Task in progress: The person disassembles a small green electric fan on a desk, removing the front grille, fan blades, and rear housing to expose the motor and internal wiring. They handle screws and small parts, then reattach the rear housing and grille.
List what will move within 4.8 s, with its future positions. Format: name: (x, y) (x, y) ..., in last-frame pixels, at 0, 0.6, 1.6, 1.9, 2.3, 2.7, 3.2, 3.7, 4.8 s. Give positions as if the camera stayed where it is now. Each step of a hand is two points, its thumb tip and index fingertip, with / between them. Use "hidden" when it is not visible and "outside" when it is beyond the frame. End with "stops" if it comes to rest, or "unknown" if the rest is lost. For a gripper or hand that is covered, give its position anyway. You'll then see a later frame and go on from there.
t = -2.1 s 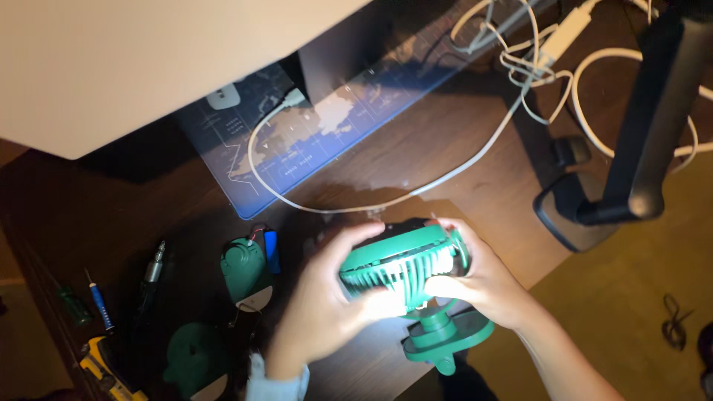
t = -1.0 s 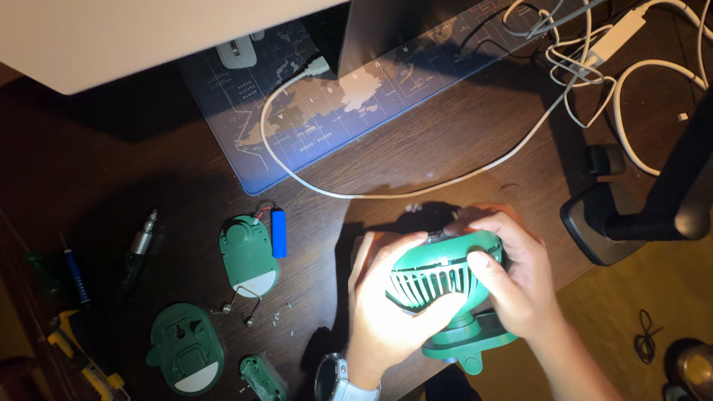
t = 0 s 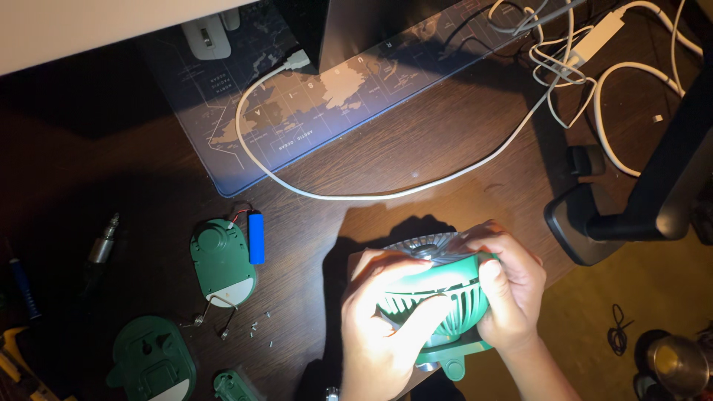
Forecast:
green fan head with grille: (432, 287) (426, 285) (429, 282) (431, 291) (402, 291) (400, 284) (401, 286) (391, 283) (412, 248)
green clip stand with U-shaped bracket: hidden hidden (503, 371) (598, 373) (546, 358) (561, 354) (526, 369) (519, 363) (568, 380)
left hand: (446, 304)/(427, 268) (454, 337)/(401, 258) (412, 336)/(375, 256) (441, 351)/(395, 258) (414, 347)/(363, 262) (427, 335)/(385, 269) (427, 332)/(390, 269) (411, 330)/(372, 279) (438, 301)/(424, 255)
right hand: (487, 260)/(464, 252) (475, 241)/(449, 240) (460, 324)/(465, 232) (452, 341)/(455, 245) (452, 345)/(441, 247) (460, 293)/(435, 230) (451, 294)/(432, 235) (439, 289)/(423, 242) (480, 234)/(455, 207)

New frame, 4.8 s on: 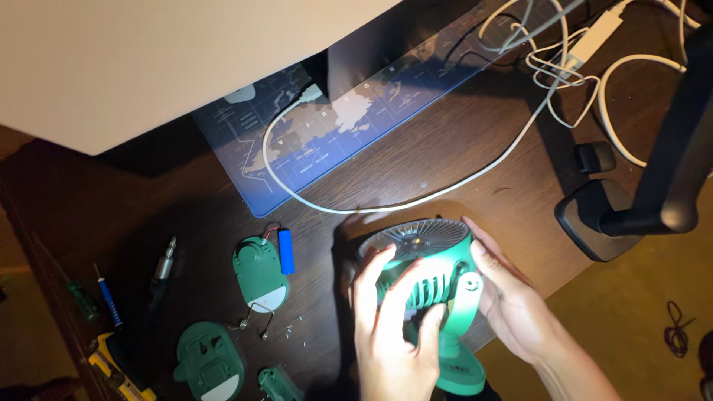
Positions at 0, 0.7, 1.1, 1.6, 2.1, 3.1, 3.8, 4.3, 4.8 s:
green fan head with grille: (417, 263) (435, 244) (438, 221) (460, 221) (465, 264) (469, 257) stops
green clip stand with U-shaped bracket: (455, 356) (457, 334) (444, 333) (452, 333) (423, 368) (361, 340) stops
small wired circuit board: hidden (406, 283) (419, 272) (460, 244) (425, 278) (423, 268) stops
left hand: (439, 311)/(420, 268) (423, 311)/(349, 260) (430, 319)/(372, 265) (444, 308)/(405, 247) (407, 337)/(390, 274) (392, 386)/(384, 370) (321, 378)/(312, 366) (429, 313)/(400, 276) (454, 306)/(408, 253)
right hand: (481, 247)/(460, 222) (504, 224)/(449, 224) (496, 224)/(443, 217) (515, 255)/(474, 265) (510, 313)/(449, 316) (466, 295)/(466, 280) (457, 304)/(457, 291) (515, 289)/(518, 274) (466, 287)/(466, 262)

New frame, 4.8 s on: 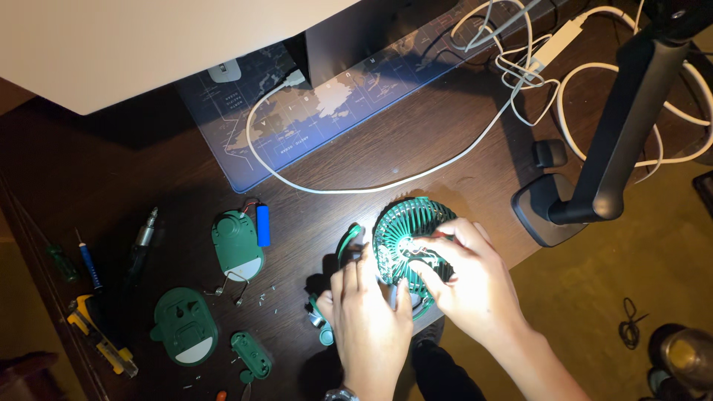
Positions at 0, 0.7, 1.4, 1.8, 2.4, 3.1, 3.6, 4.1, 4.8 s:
small green oblong rear cover: (252, 353) (252, 353) (252, 353) (252, 353) (252, 353) (244, 350) (303, 358) (457, 305) (446, 293)
small wired circuit board: (388, 260) (388, 259) (384, 251) (388, 256) (386, 254) (384, 251) (384, 251) (384, 251) (400, 269)
left hand: (407, 286)/(367, 237) (404, 287)/(374, 243) (386, 279)/(373, 250) (381, 278)/(373, 252) (380, 320)/(361, 287) (286, 354)/(243, 297) (302, 353)/(326, 320) (381, 294)/(371, 258) (400, 283)/(391, 277)
right hand: (416, 267)/(417, 245) (437, 251)/(439, 239) (444, 242)/(445, 229) (450, 251)/(453, 240) (458, 247)/(464, 233) (381, 340)/(379, 324) (356, 383)/(360, 327) (453, 330)/(462, 291) (441, 313)/(456, 270)

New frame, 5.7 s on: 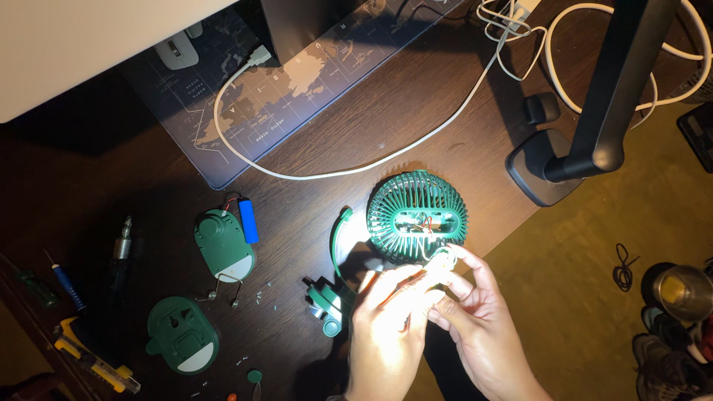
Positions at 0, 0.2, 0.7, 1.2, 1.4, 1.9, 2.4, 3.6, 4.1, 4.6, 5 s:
small green oblong rear cover: (432, 271) (432, 270) (427, 274) (424, 275) (421, 276) (417, 275) (417, 270) (429, 259) (431, 260) (429, 258) (423, 257)
left hand: (426, 294)/(431, 272) (420, 298)/(434, 273) (413, 299)/(420, 276) (406, 299)/(417, 282) (404, 300)/(413, 284) (411, 297)/(397, 268) (412, 289)/(400, 268) (419, 260)/(422, 250) (423, 256)/(417, 251) (428, 267)/(428, 252) (419, 264)/(422, 248)
right hand: (437, 296)/(446, 250) (439, 292)/(446, 252) (438, 288)/(443, 257) (435, 289)/(440, 258) (431, 288)/(436, 258) (434, 285)/(440, 256) (434, 280)/(441, 254) (435, 278)/(443, 254) (435, 278)/(445, 261) (436, 281)/(451, 265) (438, 282)/(454, 262)

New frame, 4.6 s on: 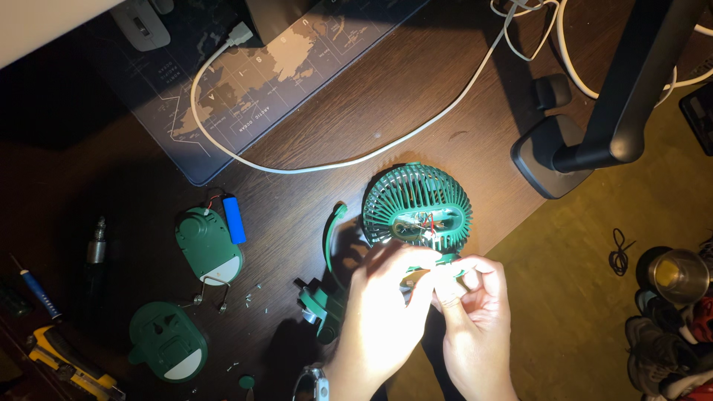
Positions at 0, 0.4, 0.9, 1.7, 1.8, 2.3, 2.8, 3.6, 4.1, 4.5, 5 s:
small green oblong rear cover: (439, 273) (432, 271) (432, 269) (425, 278) (424, 279) (431, 283) (426, 279) (414, 284) (412, 290) (402, 288) (399, 290)
small wired circuit board: hidden (423, 271) (423, 270) (413, 277) (411, 277) (417, 279) (413, 276) (408, 274) (405, 277) (399, 274) (397, 276)
left hand: (434, 275)/(434, 259) (424, 272)/(427, 254) (431, 270)/(422, 260) (412, 277)/(413, 262) (410, 277)/(411, 262) (409, 278)/(409, 263) (403, 279)/(398, 260) (403, 270)/(402, 263) (408, 269)/(402, 258) (400, 262)/(394, 252) (391, 263)/(388, 249)
right hand: (439, 283)/(455, 266) (441, 284)/(458, 262) (442, 283)/(465, 257) (414, 297)/(440, 251) (413, 298)/(434, 253) (416, 298)/(425, 274) (411, 295)/(418, 274) (428, 282)/(409, 261) (438, 286)/(409, 252) (426, 285)/(399, 249) (432, 287)/(398, 247)

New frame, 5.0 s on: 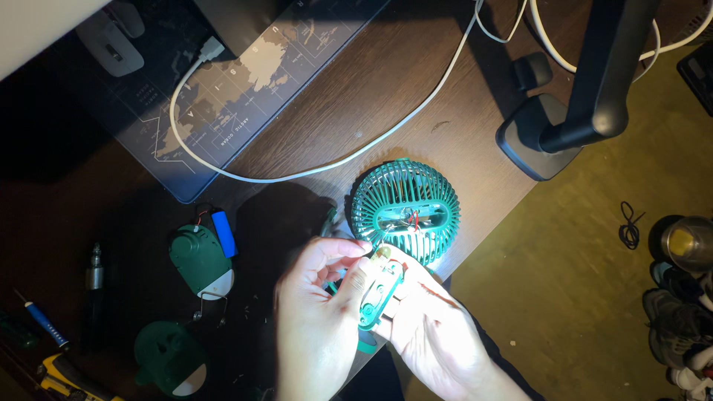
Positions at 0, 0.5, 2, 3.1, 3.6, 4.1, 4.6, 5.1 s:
small wired circuit board: (377, 278) (380, 272) hidden hidden (378, 296) (382, 291) stops
left hand: (370, 266)/(365, 252) (381, 265)/(372, 253) (378, 284)/(363, 282) (383, 287)/(363, 274) (374, 304)/(357, 277) (373, 313)/(365, 289) (363, 318)/(366, 294) (376, 312)/(373, 290)
right hand: (411, 288)/(378, 249) (396, 296)/(398, 250) (408, 283)/(380, 247) (395, 285)/(379, 258) (393, 295)/(386, 260) (391, 290)/(392, 256) (399, 287)/(394, 256) (399, 291)/(398, 254)

